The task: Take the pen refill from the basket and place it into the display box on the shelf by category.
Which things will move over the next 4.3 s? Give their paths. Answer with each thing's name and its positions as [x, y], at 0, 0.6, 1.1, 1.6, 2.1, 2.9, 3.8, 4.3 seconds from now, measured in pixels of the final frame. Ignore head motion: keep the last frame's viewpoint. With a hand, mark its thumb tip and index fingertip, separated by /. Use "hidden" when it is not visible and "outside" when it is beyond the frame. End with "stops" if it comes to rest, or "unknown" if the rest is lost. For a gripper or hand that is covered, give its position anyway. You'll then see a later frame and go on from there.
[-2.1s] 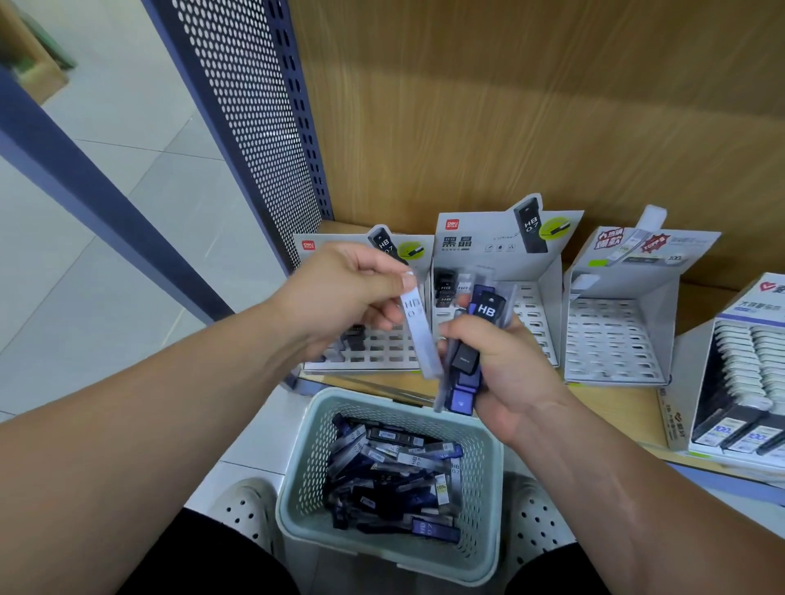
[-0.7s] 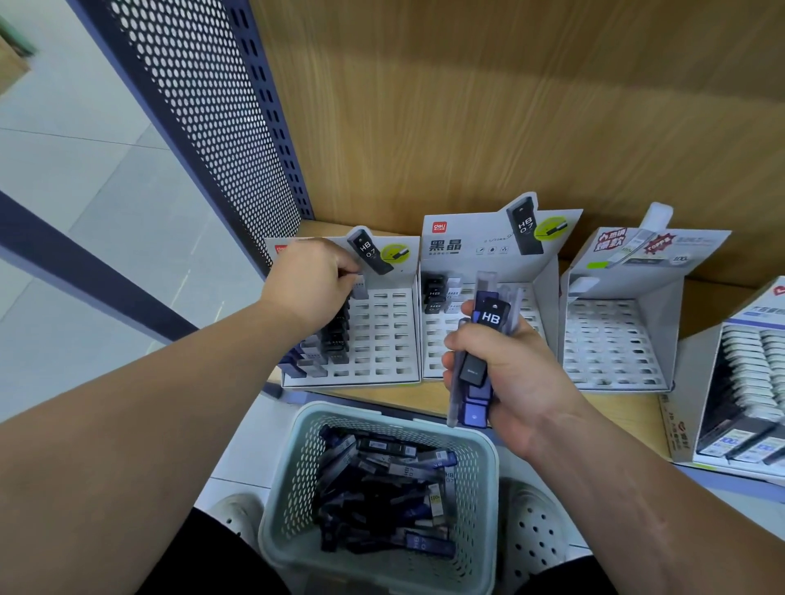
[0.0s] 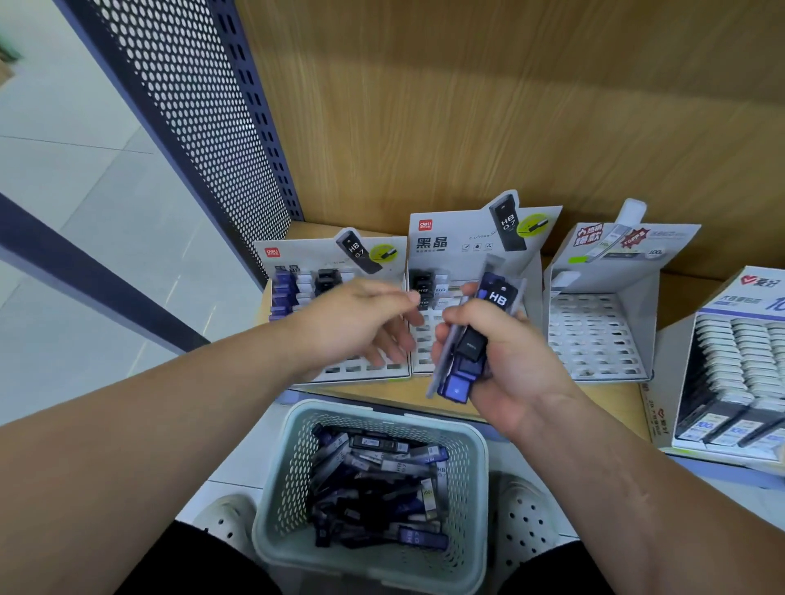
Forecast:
bunch of pencil lead cases: [473, 337] [467, 336] [469, 344] [480, 342] [478, 338] [476, 342] [432, 367] [432, 355]
clear pencil lead case: hidden [418, 329] [356, 295] [369, 283] [347, 289] [349, 291] hidden hidden
black HB pencil lead case: [483, 318] [467, 320] [469, 330] [481, 328] [480, 326] [478, 329] [436, 358] [440, 338]
left hand: [420, 299]/[420, 325] [386, 370]/[403, 379] [330, 276]/[340, 287] [361, 283]/[362, 268] [342, 282]/[334, 292] [339, 278]/[337, 282] [413, 292]/[412, 305] [385, 276]/[384, 282]
right hand: [438, 313]/[453, 294] [427, 316]/[443, 302] [429, 330]/[444, 313] [442, 327]/[461, 311] [440, 323]/[459, 307] [438, 328]/[454, 308] [392, 376]/[386, 331] [394, 341]/[390, 319]

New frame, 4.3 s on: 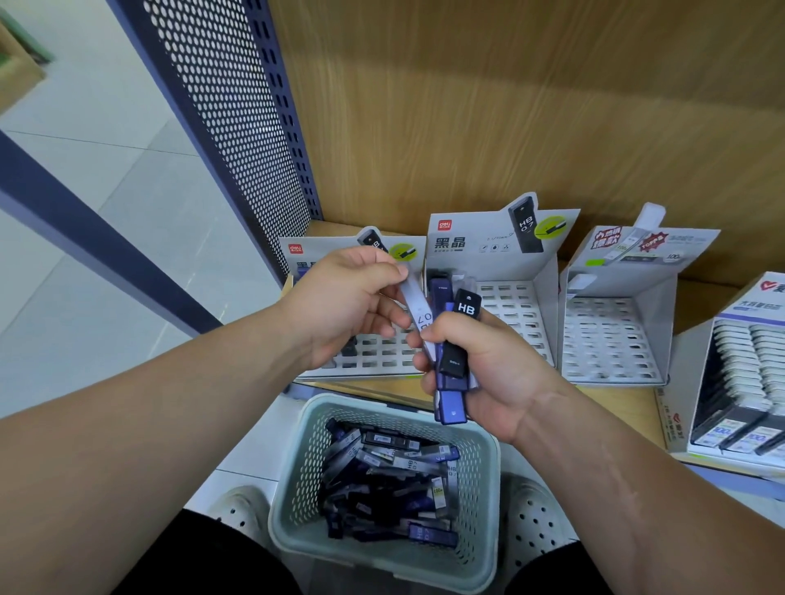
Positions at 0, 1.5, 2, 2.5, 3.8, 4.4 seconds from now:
bunch of pencil lead cases: [451, 350] [488, 343] [493, 341] [482, 347] [480, 347] [490, 346]
clear pencil lead case: [418, 307] [372, 285] [370, 297] hidden hidden hidden
blue pencil lead case: hidden hidden hidden hidden [421, 327] [396, 320]
black HB pencil lead case: [460, 334] [492, 328] [497, 326] [486, 333] [481, 330] [492, 331]
left hand: [408, 273]/[407, 278] [365, 270]/[368, 257] [361, 284]/[365, 285] [392, 276]/[390, 280] [421, 321]/[429, 324] [399, 301]/[407, 282]
right hand: [415, 336]/[412, 315] [451, 326]/[470, 309] [456, 323]/[474, 305] [443, 338]/[453, 312] [440, 328]/[456, 300] [448, 321]/[474, 301]

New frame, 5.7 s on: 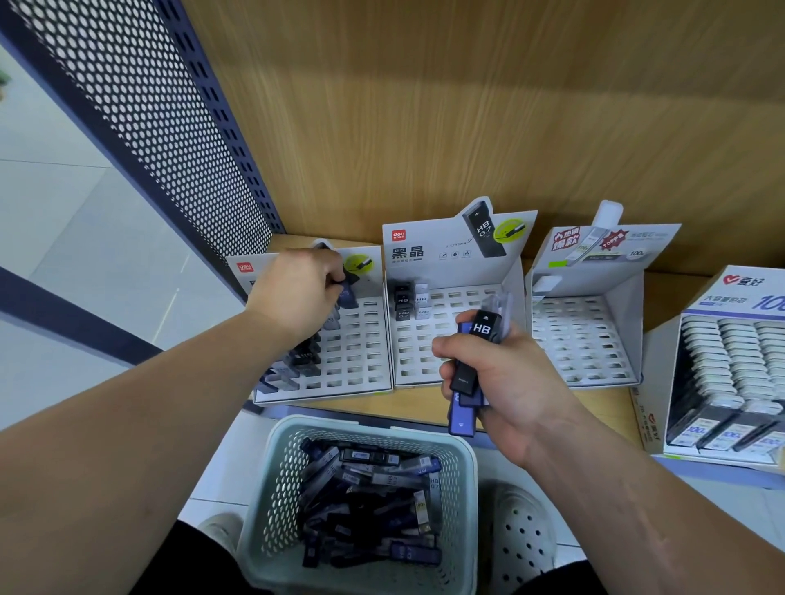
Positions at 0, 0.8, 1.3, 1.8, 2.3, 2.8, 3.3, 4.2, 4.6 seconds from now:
bunch of pencil lead cases: [473, 366] [462, 360] [440, 361] [448, 377] [465, 356] [481, 357] [475, 356] [452, 389] [484, 381]
blue pencil lead case: hidden [442, 372] [407, 357] [399, 324] [341, 295] [345, 299] [350, 304] hidden hidden
blue pencil lead case: hidden hidden hidden hidden hidden hidden [465, 331] [416, 363] [436, 328]
black HB pencil lead case: [475, 352] [476, 344] [452, 346] [463, 357] [480, 337] [496, 338] [490, 338] [461, 369] [488, 368]
left hand: [334, 282]/[337, 280] [425, 366]/[422, 350] [393, 403]/[389, 397] [361, 333]/[359, 341] [332, 278]/[333, 271] [334, 284]/[341, 279] [344, 296]/[344, 298] [399, 323]/[407, 335] [421, 303]/[425, 298]
right hand: [430, 344]/[451, 321] [429, 320]/[450, 298] [419, 306]/[432, 297] [423, 323]/[415, 325] [440, 312]/[440, 315] [454, 318]/[454, 320] [451, 311]/[449, 317] [413, 340]/[420, 332] [446, 349]/[454, 334]

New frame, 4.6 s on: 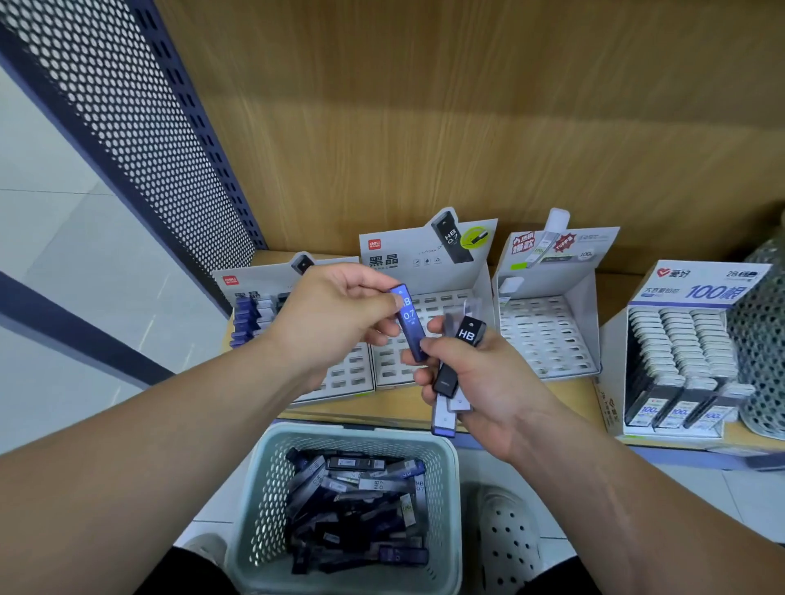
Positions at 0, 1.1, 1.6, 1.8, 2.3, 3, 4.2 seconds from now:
bunch of pencil lead cases: [454, 368] [513, 362] [507, 366] [505, 365] [496, 363] [469, 414] [503, 388]
blue pencil lead case: [410, 323] [417, 292] stops
black HB pencil lead case: [457, 356] [519, 347] [514, 349] [510, 351] [496, 348] [458, 402] [387, 316]
left hand: [395, 301]/[399, 296] [410, 279]/[415, 276] [410, 278]/[414, 274] [409, 280]/[414, 277] [427, 283]/[424, 306] [445, 382]/[440, 370] [379, 309]/[384, 300]
right hand: [420, 341]/[426, 327] [486, 325]/[493, 317] [482, 327]/[485, 319] [477, 329]/[482, 321] [457, 319]/[471, 320] [404, 414]/[413, 383] [464, 346]/[468, 352]

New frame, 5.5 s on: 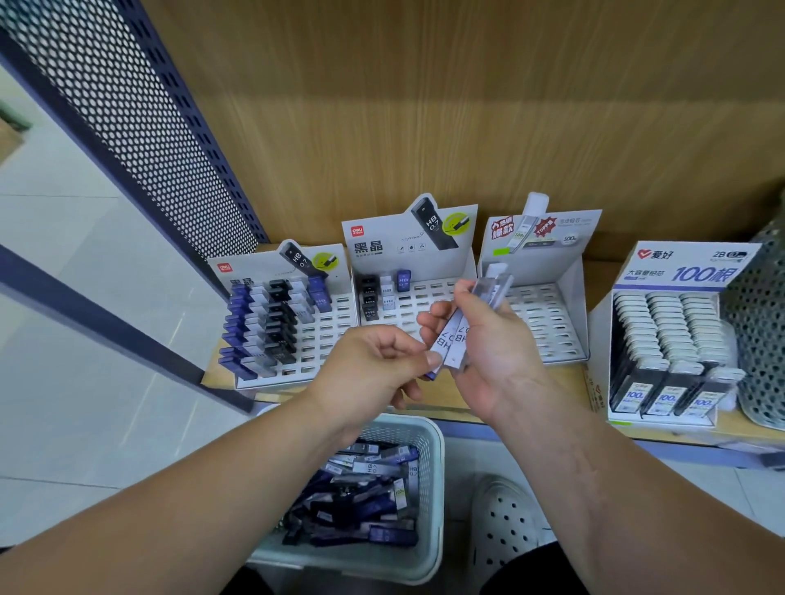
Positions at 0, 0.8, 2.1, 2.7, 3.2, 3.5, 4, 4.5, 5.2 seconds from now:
bunch of pencil lead cases: [466, 325] [448, 362] [400, 348] [379, 349] [415, 336] [414, 332] [416, 342] [413, 345] [390, 354]
clear pencil lead case: [451, 331] [394, 316] [297, 314] hidden hidden hidden hidden hidden hidden
clear pencil lead case: hidden hidden hidden [378, 344] [356, 286] [368, 307] [301, 314] [295, 323] hidden
clear pencil lead case: hidden hidden hidden hidden [431, 296] [428, 292] [426, 300] [424, 301] [396, 334]
blue pencil lead case: hidden [443, 376] [394, 364] [377, 373] [410, 350] [408, 349] [410, 357] [408, 360] [385, 367]
left hand: [437, 360]/[428, 363] [366, 296]/[370, 301] [286, 309]/[291, 315] [367, 293]/[366, 306] [321, 275]/[316, 269] [351, 316]/[365, 301] [301, 290]/[298, 284] [293, 321]/[291, 318] [340, 280]/[339, 288]
right hand: [453, 285]/[448, 285] [420, 324]/[418, 326] [375, 319]/[372, 318] [338, 335]/[340, 326] [379, 306]/[383, 298] [384, 299]/[378, 297] [381, 310]/[383, 311] [374, 314]/[380, 312] [369, 348]/[350, 323]

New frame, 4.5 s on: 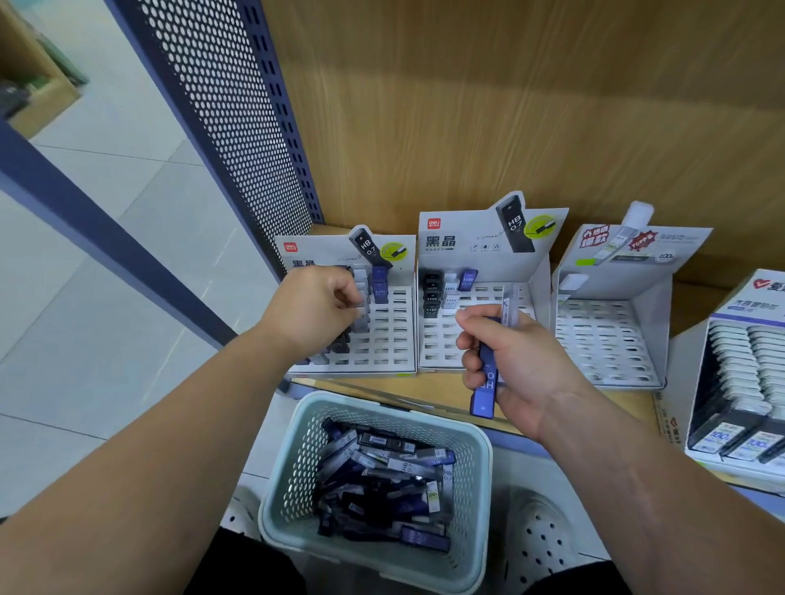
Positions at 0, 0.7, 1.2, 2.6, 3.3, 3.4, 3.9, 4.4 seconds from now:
bunch of pencil lead cases: [493, 355] [469, 362] hidden hidden hidden hidden hidden hidden
clear pencil lead case: [509, 309] [477, 341] [437, 292] [355, 324] [359, 325] stops
blue pencil lead case: [486, 371] [462, 375] [493, 372] [471, 366] [475, 367] [476, 368] [462, 359] [460, 335]
left hand: [356, 311]/[357, 309] [423, 276]/[420, 285] [411, 263]/[407, 269] [353, 310]/[355, 305] [356, 312]/[358, 316] [355, 312]/[357, 317] [352, 318]/[358, 324] [421, 353]/[427, 358]
right hand: [453, 316]/[458, 315] [447, 352]/[427, 323] [452, 317]/[454, 315] [460, 319]/[442, 320] [467, 320]/[449, 321] [468, 321]/[450, 322] [467, 308]/[446, 312] [484, 291]/[468, 289]

